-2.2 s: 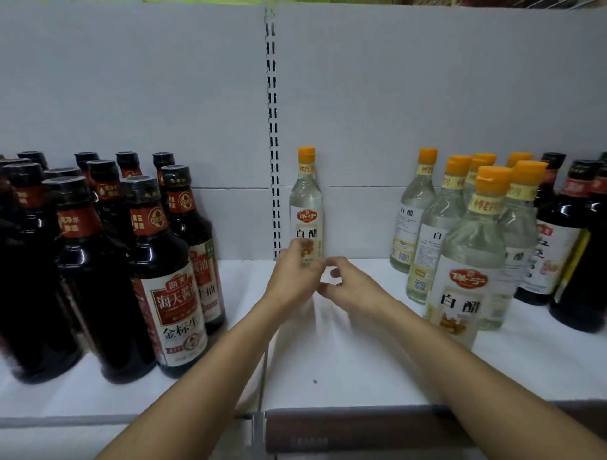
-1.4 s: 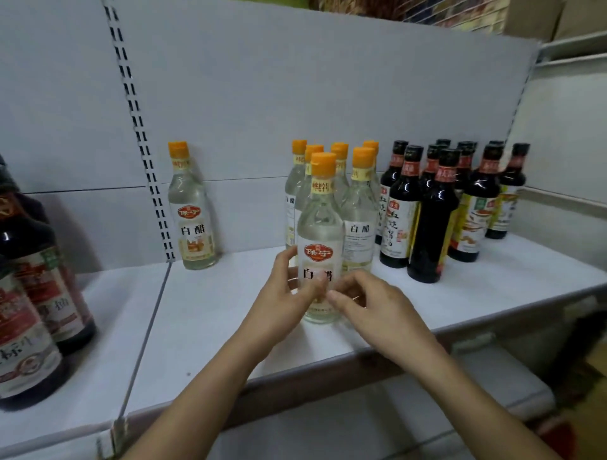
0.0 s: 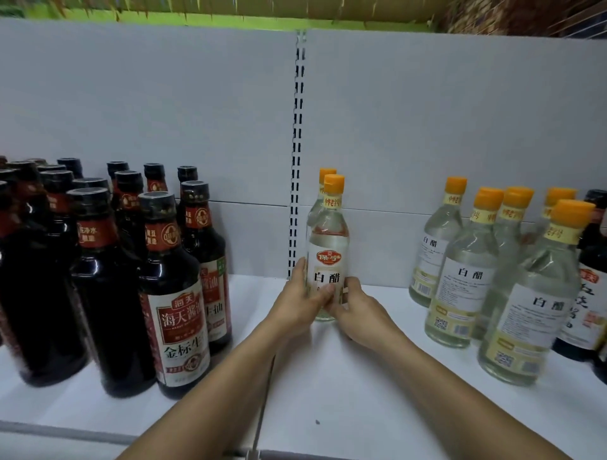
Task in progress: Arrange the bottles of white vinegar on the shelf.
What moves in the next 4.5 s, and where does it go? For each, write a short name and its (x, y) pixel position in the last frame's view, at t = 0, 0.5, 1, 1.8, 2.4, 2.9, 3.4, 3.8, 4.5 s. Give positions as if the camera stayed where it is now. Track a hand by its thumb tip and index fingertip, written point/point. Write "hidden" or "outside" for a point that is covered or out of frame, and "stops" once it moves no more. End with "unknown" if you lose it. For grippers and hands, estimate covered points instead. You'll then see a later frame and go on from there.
white vinegar bottle with orange cap: (328, 250) (326, 247) (325, 245) (326, 237) stops
white vinegar bottle with orange cap: (536, 297) (536, 297) (536, 297) (536, 297) (541, 293) (510, 295) (406, 286) (354, 277) (326, 264)
left hand: (330, 288)/(317, 264) (332, 279)/(308, 255) (325, 286)/(296, 260) (464, 306)/(455, 290) (526, 335)/(503, 297) (512, 340)/(485, 295) (437, 322)/(402, 287) (367, 310)/(344, 293) (333, 301)/(322, 275)
right hand: (325, 294)/(338, 289) (324, 287)/(335, 284) (325, 293)/(337, 284) (466, 334)/(453, 319) (526, 356)/(539, 327) (491, 344)/(509, 331) (401, 337)/(420, 331) (346, 334)/(357, 304) (319, 305)/(327, 299)

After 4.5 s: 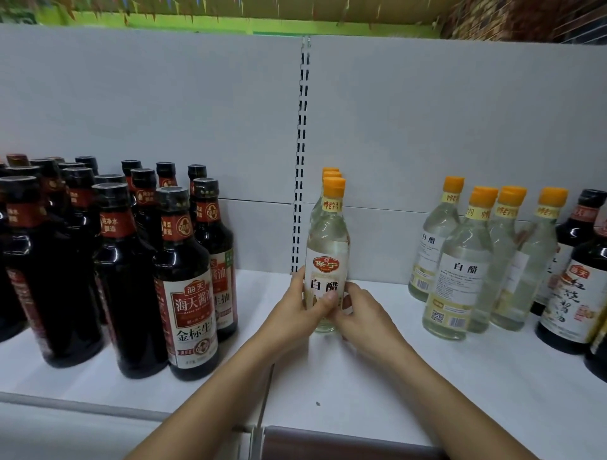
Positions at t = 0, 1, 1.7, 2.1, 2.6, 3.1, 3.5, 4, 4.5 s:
white vinegar bottle with orange cap: (462, 266) (462, 266) (462, 266) (465, 264) (419, 257) (392, 244) (384, 236) (384, 231) (383, 230)
left hand: (334, 293)/(324, 268) (325, 292)/(305, 278) (446, 308)/(432, 283) (461, 303)/(439, 268) (439, 290)/(401, 257) (386, 276)/(367, 265) (379, 273)/(354, 258) (382, 279)/(358, 256) (382, 281)/(354, 253)
right hand: (320, 296)/(329, 292) (324, 303)/(333, 295) (460, 312)/(453, 307) (458, 315)/(471, 291) (427, 306)/(432, 290) (386, 284)/(395, 275) (380, 281)/(391, 275) (381, 281)/(391, 275) (382, 285)/(389, 275)

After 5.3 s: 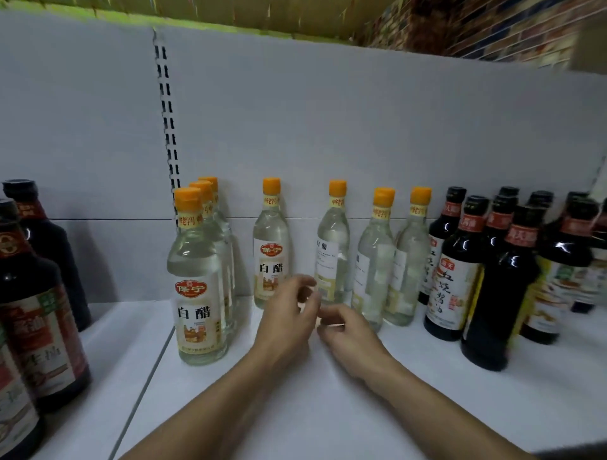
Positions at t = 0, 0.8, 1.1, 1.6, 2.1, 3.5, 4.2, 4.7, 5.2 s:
white vinegar bottle with orange cap: (374, 263) (363, 265) (336, 268) (281, 267) (273, 260) stops
left hand: (316, 290)/(315, 281) (368, 298)/(347, 278) (331, 304)/(320, 282) (290, 294)/(267, 270) (281, 300)/(253, 277) (286, 311)/(255, 280) (282, 316)/(248, 282) (322, 307)/(316, 290) (348, 285)/(323, 266)
right hand: (321, 327)/(314, 312) (366, 305)/(374, 296) (337, 311)/(341, 294) (279, 313)/(287, 308) (274, 313)/(288, 305) (280, 326)/(283, 306) (283, 335)/(290, 313) (330, 313)/(333, 306) (335, 283)/(326, 283)

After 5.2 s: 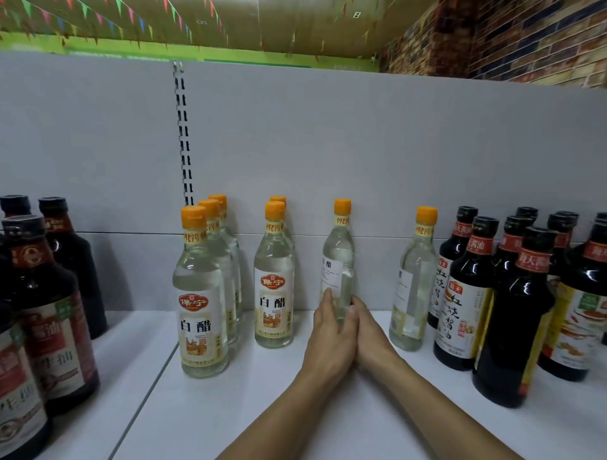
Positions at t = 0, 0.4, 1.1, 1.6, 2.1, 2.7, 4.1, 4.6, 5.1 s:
white vinegar bottle with orange cap: (338, 264) (327, 265) (334, 264) (336, 264) (334, 263) (334, 263) (330, 249) stops
white vinegar bottle with orange cap: (415, 281) (415, 281) (415, 281) (415, 281) (415, 281) (415, 281) (405, 281) (369, 286) (345, 280)
left hand: (350, 305)/(327, 284) (338, 301)/(311, 280) (339, 305)/(316, 287) (351, 305)/(324, 285) (350, 303)/(319, 285) (350, 308)/(314, 289) (414, 317)/(388, 299) (361, 327)/(360, 308) (350, 313)/(333, 291)
right hand: (338, 302)/(331, 301) (331, 306)/(335, 287) (329, 319)/(333, 297) (341, 329)/(341, 299) (343, 334)/(338, 304) (338, 335)/(339, 303) (400, 352)/(407, 320) (366, 338)/(372, 314) (339, 333)/(334, 328)

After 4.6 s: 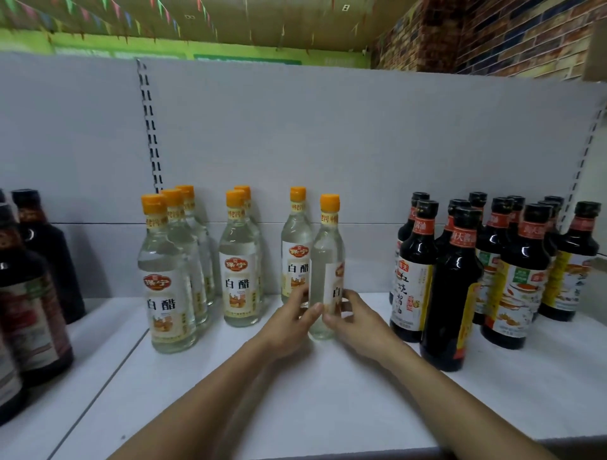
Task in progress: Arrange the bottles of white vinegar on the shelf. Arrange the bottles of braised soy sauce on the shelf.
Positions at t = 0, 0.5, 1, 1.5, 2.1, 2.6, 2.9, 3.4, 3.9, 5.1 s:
white vinegar bottle with orange cap: (327, 267) (305, 263) (300, 259) stops
left hand: (319, 305)/(320, 288) (307, 291)/(297, 274) (301, 288)/(287, 270) (308, 293)/(288, 270) (297, 296)/(282, 275) (298, 297)/(285, 273) (298, 296)/(284, 271) (308, 300)/(291, 285) (315, 303)/(302, 286) (426, 290)/(405, 263)
right hand: (322, 315)/(332, 294) (297, 311)/(297, 308) (294, 306)/(297, 295) (299, 313)/(303, 298) (296, 308)/(300, 294) (293, 306)/(296, 290) (292, 307)/(297, 293) (293, 324)/(299, 298) (305, 335)/(316, 300) (459, 325)/(472, 300)

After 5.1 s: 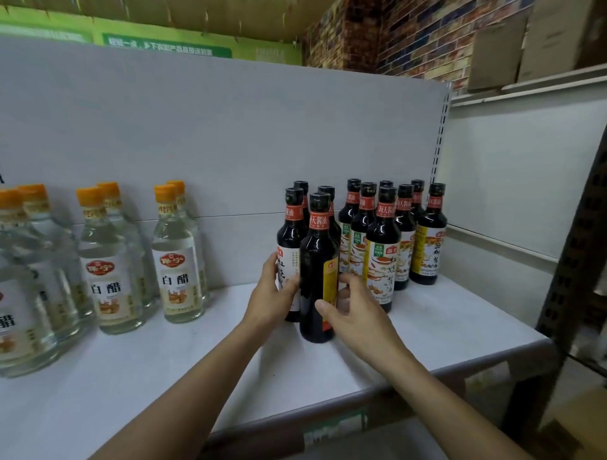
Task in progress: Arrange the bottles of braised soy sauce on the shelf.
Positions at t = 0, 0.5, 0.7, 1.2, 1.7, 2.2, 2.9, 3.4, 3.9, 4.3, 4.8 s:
dark braised soy sauce bottle with red neck label: (291, 256) (284, 258) (273, 258) (248, 259) (241, 257) (235, 254) (233, 251) (232, 246) stops
dark braised soy sauce bottle with red neck label: (319, 268) (316, 269) (310, 269) (291, 265) (278, 259) (272, 255) (269, 251) (267, 244) stops
left hand: (298, 272)/(283, 249) (295, 276)/(276, 257) (281, 279)/(260, 260) (260, 279)/(232, 257) (253, 277)/(227, 260) (248, 274)/(222, 255) (246, 269)/(221, 251) (244, 268)/(219, 248) (246, 272)/(218, 250) (242, 276)/(223, 255) (250, 277)/(222, 261)
right hand: (316, 300)/(333, 276) (305, 299)/(328, 270) (302, 298)/(322, 266) (286, 295)/(303, 262) (267, 287)/(292, 261) (256, 283)/(291, 262) (262, 285)/(282, 262) (255, 278)/(280, 265) (252, 285)/(281, 271) (261, 288)/(280, 276) (260, 286)/(281, 275)

